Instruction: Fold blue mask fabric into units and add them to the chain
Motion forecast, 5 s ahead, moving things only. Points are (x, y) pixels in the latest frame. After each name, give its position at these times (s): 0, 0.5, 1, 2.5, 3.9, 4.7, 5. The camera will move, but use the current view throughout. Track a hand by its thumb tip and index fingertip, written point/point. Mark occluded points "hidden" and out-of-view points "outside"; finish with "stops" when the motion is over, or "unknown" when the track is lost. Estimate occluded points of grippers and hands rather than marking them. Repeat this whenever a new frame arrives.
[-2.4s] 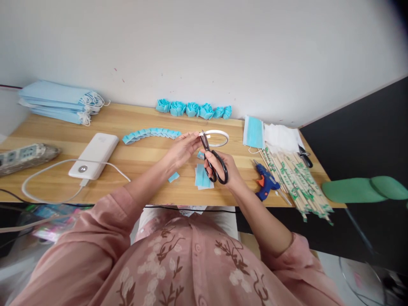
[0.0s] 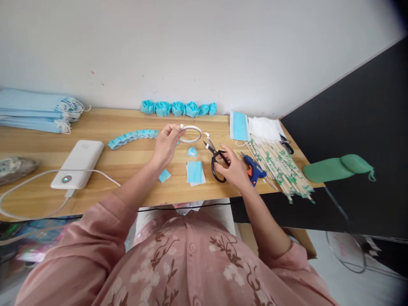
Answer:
black-handled scissors: (216, 156) (213, 164) (231, 164) (233, 160) stops
thin roll of white tape: (190, 134) (176, 125) (174, 132) (215, 137) (218, 136) stops
folded blue fabric petal: (192, 152) (192, 152) (192, 152) (192, 152) (192, 152) (189, 141) (188, 139)
small piece of white tape: hidden hidden (164, 117) (188, 132) hidden (197, 129) (192, 137)
left hand: (182, 123)/(179, 130) (172, 118)/(168, 123) (165, 114)/(162, 121) (188, 131)/(184, 134) (185, 130)/(182, 137) (188, 135)/(187, 141) (186, 135)/(186, 141)
right hand: (215, 163)/(218, 147) (215, 165)/(199, 159) (228, 168)/(213, 158) (215, 138)/(210, 140) (198, 147)/(190, 139) (196, 130)/(198, 132) (192, 139)/(193, 141)

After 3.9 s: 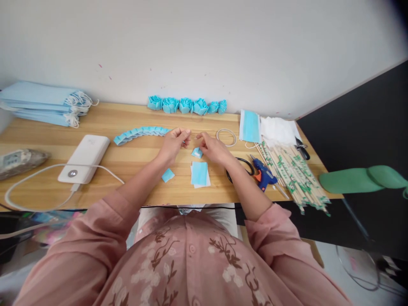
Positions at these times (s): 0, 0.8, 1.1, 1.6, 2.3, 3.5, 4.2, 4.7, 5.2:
folded blue fabric petal: (197, 153) (195, 140) (195, 138) (196, 139) (195, 137) (195, 135) (194, 135) (188, 133) (194, 134)
small piece of white tape: hidden (205, 129) (199, 137) (198, 138) hidden hidden hidden hidden hidden
left hand: (192, 129)/(189, 136) (195, 135)/(194, 141) (193, 134)/(192, 141) (195, 135)/(193, 141) (194, 133)/(193, 140) (195, 137)/(196, 130) (196, 139)/(196, 129) (192, 135)/(186, 121) (196, 136)/(190, 120)
right hand: (204, 147)/(197, 138) (204, 130)/(206, 132) (199, 139)/(200, 140) (199, 139)/(200, 141) (200, 139)/(200, 141) (199, 139)/(199, 141) (199, 140)/(199, 142) (196, 137)/(193, 135) (197, 137)/(199, 120)

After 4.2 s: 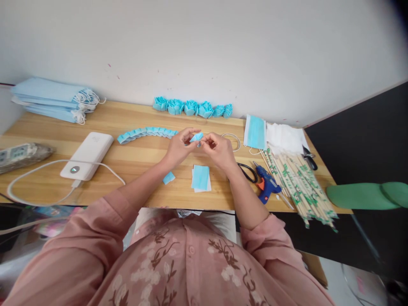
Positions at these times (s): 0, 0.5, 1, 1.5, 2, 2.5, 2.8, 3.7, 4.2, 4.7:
folded blue fabric petal: (197, 138) (191, 136) (196, 137) (201, 138) (203, 143) (200, 136) (201, 136) (204, 133) (195, 149) (195, 149)
left hand: (199, 142)/(200, 132) (195, 138)/(190, 124) (200, 140)/(194, 123) (200, 140)/(198, 138) (205, 146)/(196, 150) (201, 139)/(194, 146) (199, 136)/(196, 140) (180, 117)/(181, 126) (190, 121)/(191, 127) (173, 172)/(172, 171)
right hand: (202, 143)/(201, 145) (199, 141)/(196, 138) (200, 140)/(203, 123) (204, 137)/(207, 121) (201, 138)/(205, 120) (205, 135)/(206, 119) (204, 136)/(206, 120) (207, 135)/(208, 121) (206, 141)/(201, 135) (200, 143)/(195, 139)

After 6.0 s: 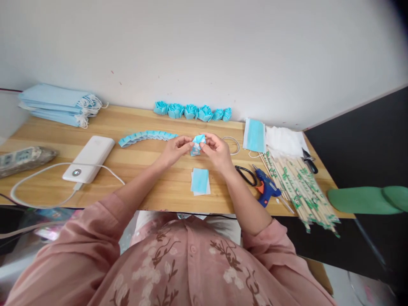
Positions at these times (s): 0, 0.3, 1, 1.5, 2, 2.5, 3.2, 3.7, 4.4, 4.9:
folded blue fabric petal: (199, 140) (197, 145) (191, 140) (191, 142) (190, 142) (190, 142) (195, 144) (196, 145) (191, 142) (190, 143)
left hand: (196, 143)/(193, 146) (197, 146)/(192, 149) (193, 145)/(186, 150) (193, 145)/(187, 151) (193, 145)/(186, 151) (194, 145)/(187, 151) (197, 148)/(190, 153) (197, 150)/(192, 153) (194, 146)/(187, 151) (194, 146)/(187, 151)
right hand: (199, 144)/(199, 135) (201, 140)/(202, 143) (198, 145)/(195, 146) (197, 146)/(194, 147) (197, 145)/(194, 147) (198, 145)/(195, 147) (197, 144)/(200, 132) (201, 141)/(201, 131) (197, 145)/(195, 146) (196, 146)/(194, 148)

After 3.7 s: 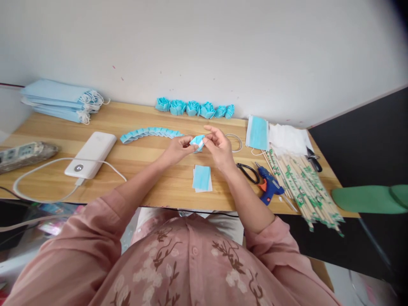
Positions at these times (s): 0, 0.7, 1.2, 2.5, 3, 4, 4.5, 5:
left hand: (199, 147)/(194, 150) (197, 142)/(189, 147) (196, 143)/(189, 148) (195, 141)/(188, 146) (194, 139)/(194, 144) (198, 145)/(193, 149) stops
right hand: (203, 138)/(203, 127) (199, 141)/(197, 143) (198, 142)/(196, 144) (229, 133)/(224, 136) (211, 179)/(202, 180) (204, 147)/(201, 147) stops

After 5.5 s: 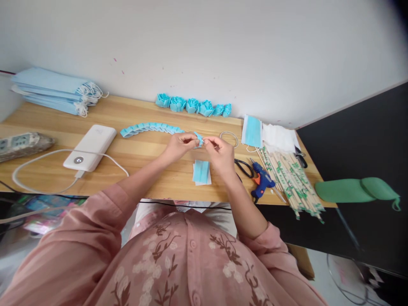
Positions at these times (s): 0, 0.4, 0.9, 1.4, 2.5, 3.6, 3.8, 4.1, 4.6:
right hand: (207, 140)/(202, 141) (205, 142)/(209, 129) (203, 143)/(207, 128) (208, 142)/(208, 137) (205, 144)/(202, 147) (205, 145)/(202, 149) (206, 145)/(203, 149) (207, 144)/(205, 148) (213, 214)/(204, 215)

